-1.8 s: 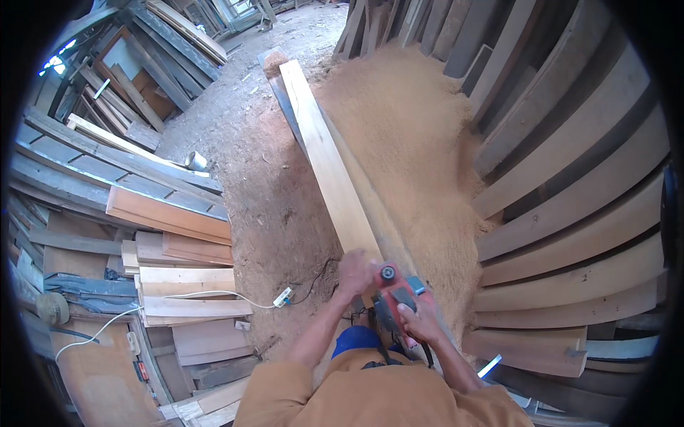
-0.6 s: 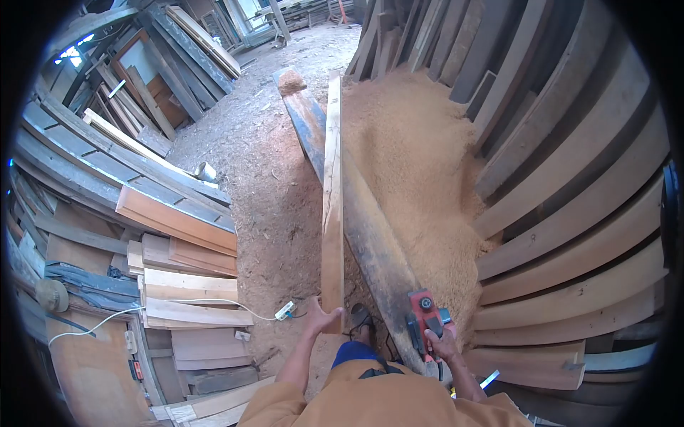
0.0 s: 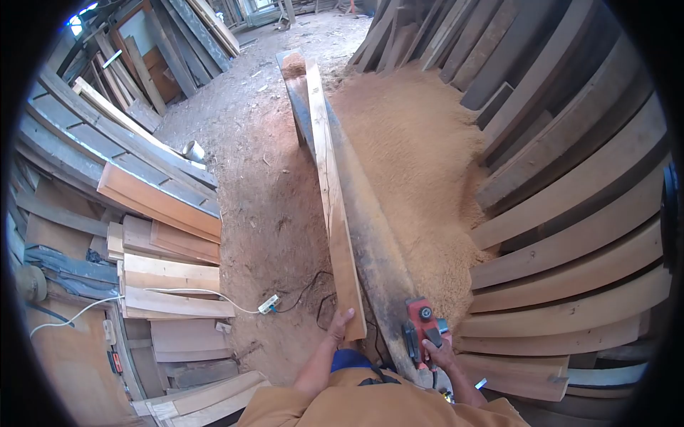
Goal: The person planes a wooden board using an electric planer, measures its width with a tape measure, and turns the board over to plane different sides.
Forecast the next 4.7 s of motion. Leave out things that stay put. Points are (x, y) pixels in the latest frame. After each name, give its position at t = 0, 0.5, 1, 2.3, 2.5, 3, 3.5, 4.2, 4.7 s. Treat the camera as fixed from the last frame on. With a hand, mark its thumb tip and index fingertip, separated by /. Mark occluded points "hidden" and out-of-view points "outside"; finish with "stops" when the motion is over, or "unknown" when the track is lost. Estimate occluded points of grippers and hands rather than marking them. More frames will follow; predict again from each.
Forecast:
long pale wooden board: (335, 203) (352, 201) (294, 155) (368, 123) (367, 123) (355, 143) (303, 147) (346, 183) (349, 195)
red electric planer: (426, 334) (430, 338) (428, 337) (427, 334) (427, 334) (427, 336) (433, 346) (434, 347) (443, 339)
left hand: (353, 312)/(354, 302) (363, 305)/(389, 284) (268, 229)/(368, 184) (334, 152)/(415, 119) (333, 154)/(416, 122) (324, 188)/(402, 150) (293, 175)/(385, 148) (339, 253)/(382, 235) (388, 306)/(378, 321)
right hand: (423, 343)/(426, 350) (423, 342)/(425, 350) (423, 341)/(426, 349) (423, 341)/(424, 348) (423, 342)/(424, 348) (423, 344)/(425, 349) (428, 357)/(430, 359) (428, 356)/(429, 360) (438, 346)/(440, 347)

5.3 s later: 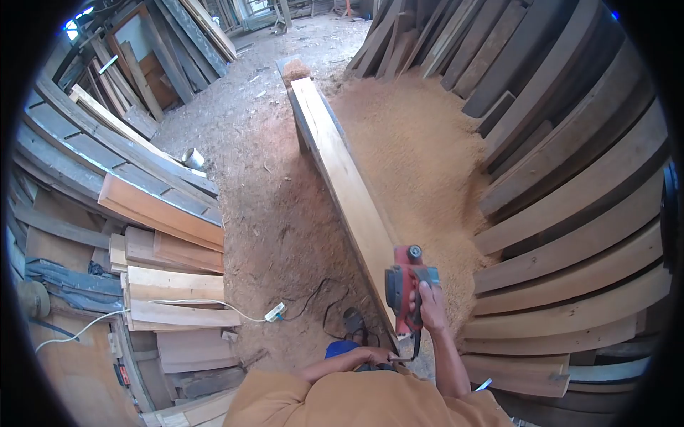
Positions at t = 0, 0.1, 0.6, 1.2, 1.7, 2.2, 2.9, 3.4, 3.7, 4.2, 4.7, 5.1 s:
long pale wooden board: (348, 192) (348, 192) (348, 192) (336, 157) (336, 168) (338, 171) (340, 184) (338, 184) (340, 186) (339, 198) (343, 203) (343, 203)
red electric planer: (410, 287) (401, 283) (385, 283) (330, 155) (325, 135) (356, 181) (337, 136) (363, 180) (330, 116) (341, 134) (364, 194) (345, 144)
left hand: (393, 371)/(396, 367) (380, 360)/(383, 353) (329, 328)/(316, 332) (363, 241)/(356, 236) (365, 248)/(353, 245) (371, 260)/(366, 251) (364, 239)/(350, 234) (368, 253)/(364, 248) (361, 231)/(348, 225) (361, 232)/(349, 225) (350, 292)/(346, 293) (334, 281)/(332, 281)
right hand: (424, 282)/(414, 287) (411, 279)/(402, 285) (384, 286)/(385, 290) (327, 147)/(333, 157) (323, 126)/(325, 137) (354, 184)/(357, 191) (335, 130)/(339, 140) (362, 182)/(365, 186) (326, 105)/(331, 118) (340, 129)/(343, 140) (362, 201)/(364, 202) (340, 134)/(346, 141)

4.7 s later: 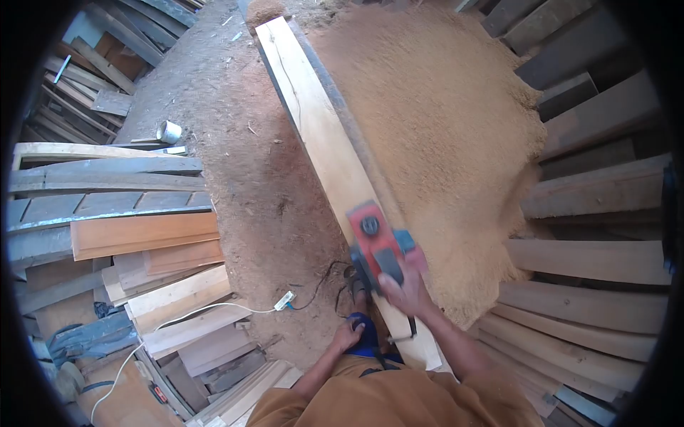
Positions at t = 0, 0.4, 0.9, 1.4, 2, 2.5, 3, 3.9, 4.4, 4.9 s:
long pale wooden board: (344, 181) (344, 181) (344, 181) (348, 201) (342, 193) (337, 218) (345, 221) (359, 223) (349, 242) (364, 252)
red electric planer: (383, 254) (347, 147) (472, 353) (470, 394) (453, 398) (450, 391) (450, 388) stops
left hand: (363, 325)/(358, 319) (344, 314)/(341, 308) (370, 321)/(345, 301) (434, 358)/(431, 345) (394, 353)/(384, 341) (373, 384)/(346, 376) (372, 377)/(358, 356) (373, 364)/(348, 351) (344, 376)/(340, 366) (384, 379)/(378, 370)
right hand: (379, 277)/(381, 261) (336, 134)/(348, 135) (477, 348)/(474, 346) (470, 397)/(468, 389) (449, 404)/(450, 398) (446, 397)/(449, 394) stops

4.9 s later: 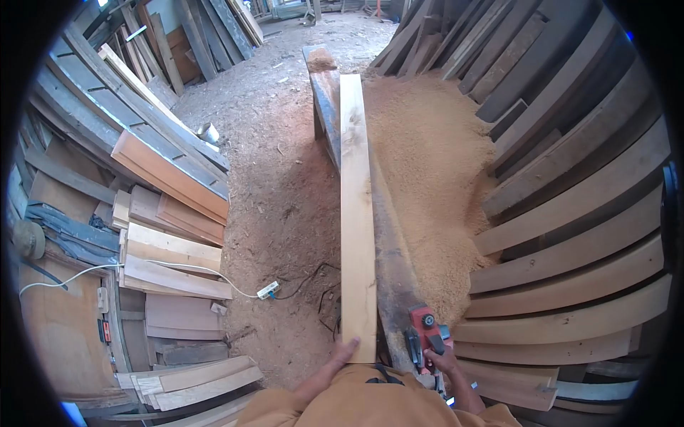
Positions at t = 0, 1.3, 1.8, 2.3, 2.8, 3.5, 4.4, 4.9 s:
long pale wooden board: (357, 211) (356, 207) (377, 189) (376, 188) (371, 182) (372, 189) stops
red electric planer: (429, 341) (432, 352) (433, 359) (427, 358) stops
left hand: (358, 338)/(352, 335) (371, 323)/(366, 319) (386, 297)/(372, 295) (360, 328)/(356, 337) (350, 326)/(349, 329) (349, 328)/(348, 332) (340, 329)/(339, 333) (345, 329)/(344, 335)
right hand: (425, 352)/(427, 355) (427, 367)/(427, 370) (427, 378)/(430, 378) (418, 312)/(442, 290) (387, 304)/(417, 275) (399, 295)/(423, 266) (390, 305)/(416, 273) (389, 305)/(416, 273)

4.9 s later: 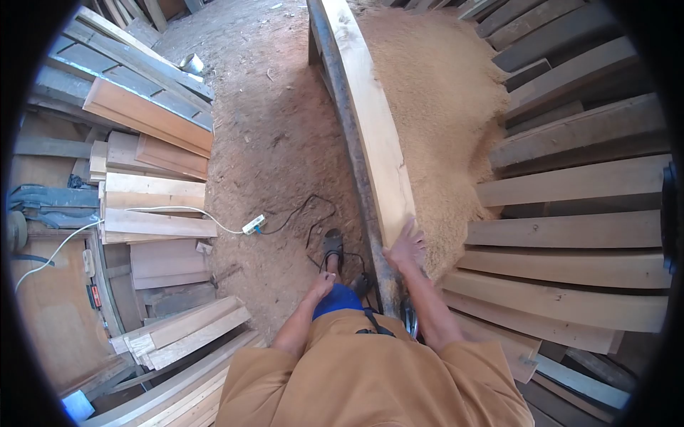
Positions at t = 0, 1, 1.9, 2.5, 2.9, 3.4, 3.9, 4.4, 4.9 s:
long pale wooden board: (378, 122) (363, 115) (348, 123) (349, 111) (337, 117) (355, 130) (332, 47) (331, 38) (372, 90)
red electric planer: (411, 318) (411, 318) (411, 318) (411, 318) (411, 318) (411, 318) (411, 318) (423, 313) (423, 310)
left hand: (335, 273)/(334, 279) (364, 240)/(371, 248) (322, 243)/(323, 245) (325, 252)/(317, 248) (343, 256)/(333, 254) (325, 316)/(354, 258) (270, 164)/(328, 94) (263, 135)/(315, 62) (329, 237)/(387, 184)
right hand: (385, 251)/(417, 219) (370, 261)/(403, 228) (336, 254)/(336, 249) (334, 253)/(347, 260) (353, 257)/(363, 263) (405, 280)/(382, 265) (446, 304)/(448, 297) (425, 316)/(433, 310) (421, 327)/(426, 318)

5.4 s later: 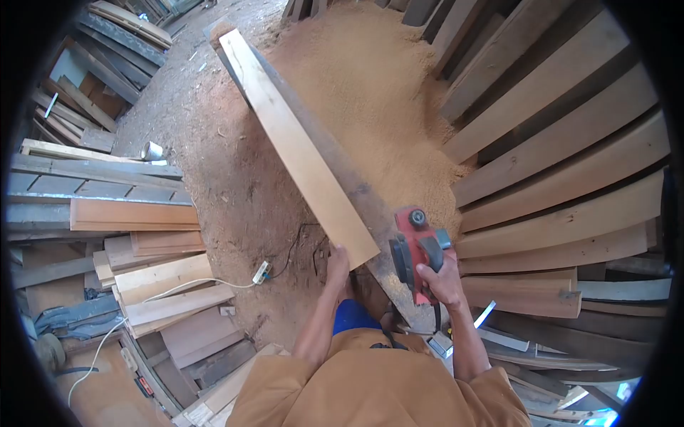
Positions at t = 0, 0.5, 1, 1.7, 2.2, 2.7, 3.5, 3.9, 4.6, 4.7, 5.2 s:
long pale wooden board: (294, 149) (298, 153) (290, 139) (303, 167) (306, 166) (290, 141) (287, 134) (295, 143) (292, 145) (292, 145) (301, 159)
red electric planer: (421, 254) (387, 263) (322, 164) (309, 144) (379, 252) (301, 132) (306, 151) (369, 256) (266, 100) (268, 98) (345, 203)
left hand: (340, 245)/(337, 245) (324, 238)/(334, 229) (328, 232)/(332, 228) (329, 238)/(338, 237) (323, 237)/(339, 226) (324, 233)/(326, 235) (317, 222)/(325, 218) (306, 235)/(317, 235) (323, 231)/(330, 227) (322, 228)/(329, 223) (315, 226)/(326, 218)
right hand: (422, 267)/(424, 257) (394, 271)/(392, 270) (315, 154)/(325, 161) (303, 132)/(306, 142) (383, 264)/(386, 257) (290, 118)/(299, 127) (300, 142)/(308, 156) (370, 272)/(373, 267) (252, 83)/(262, 95) (254, 80)/(263, 94) (345, 207)/(348, 196)

